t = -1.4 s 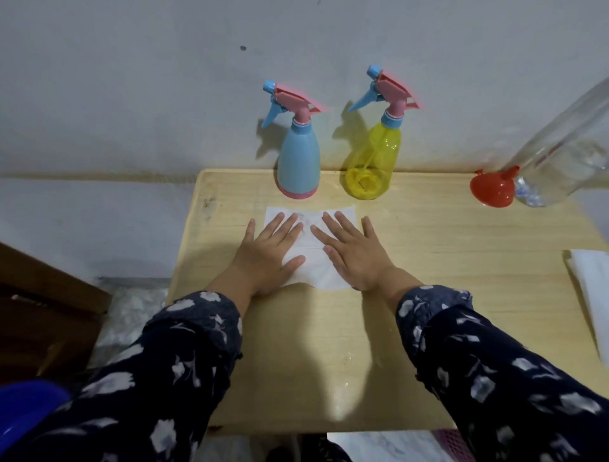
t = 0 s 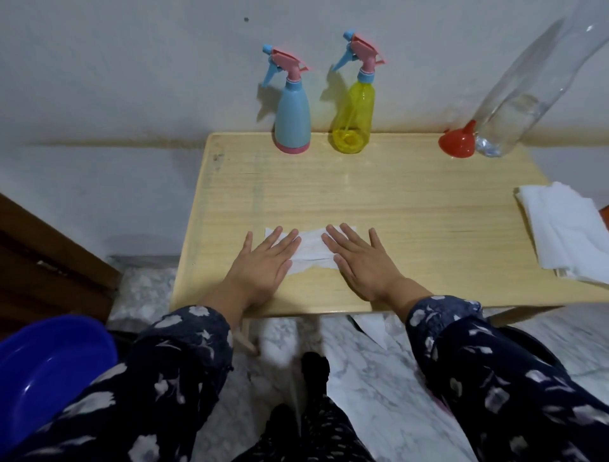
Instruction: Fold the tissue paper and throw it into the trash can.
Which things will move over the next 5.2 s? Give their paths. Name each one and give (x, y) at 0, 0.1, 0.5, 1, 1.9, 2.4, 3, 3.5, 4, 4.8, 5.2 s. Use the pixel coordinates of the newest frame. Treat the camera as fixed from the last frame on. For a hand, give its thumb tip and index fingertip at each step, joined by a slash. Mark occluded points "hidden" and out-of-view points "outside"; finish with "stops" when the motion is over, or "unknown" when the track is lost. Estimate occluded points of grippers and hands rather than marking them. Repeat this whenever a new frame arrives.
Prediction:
white tissue paper: (310, 248) (313, 260) (317, 282) (355, 215) (361, 171) (378, 229) (393, 272) (401, 283) (429, 276) (398, 155) (409, 160)
left hand: (290, 257)/(299, 233) (289, 271)/(300, 243) (296, 302)/(304, 268) (334, 223)/(340, 200) (347, 180)/(347, 166) (359, 245)/(363, 222) (383, 290)/(383, 261) (395, 299)/(396, 271) (416, 286)/(420, 262) (393, 165)/(391, 148) (411, 174)/(407, 156)
right hand: (337, 254)/(326, 232) (340, 267)/(328, 242) (344, 297)/(335, 266) (389, 226)/(370, 202) (385, 177)/(368, 169) (404, 242)/(391, 221) (426, 288)/(403, 262) (432, 297)/(413, 272) (456, 295)/(436, 276) (415, 160)/(405, 147) (428, 167)/(416, 154)

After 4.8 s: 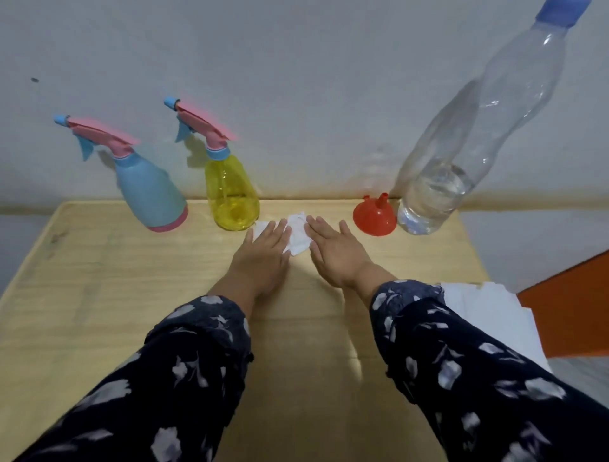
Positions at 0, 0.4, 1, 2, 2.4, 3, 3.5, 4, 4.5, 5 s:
white tissue paper: (294, 233) (305, 243) (367, 369) (419, 398) (407, 282) (386, 273) (389, 421) outside outside outside
left hand: (285, 249)/(288, 223) (303, 263)/(305, 236) (354, 399)/(362, 355) (397, 432)/(399, 375) (395, 296)/(395, 269) (372, 293)/(382, 264) (372, 454)/(372, 400) outside outside outside
right hand: (313, 243)/(308, 221) (327, 253)/(319, 231) (400, 406)/(392, 357) (461, 427)/(436, 377) (429, 299)/(418, 275) (397, 297)/(395, 267) (409, 461)/(401, 404) outside outside outside

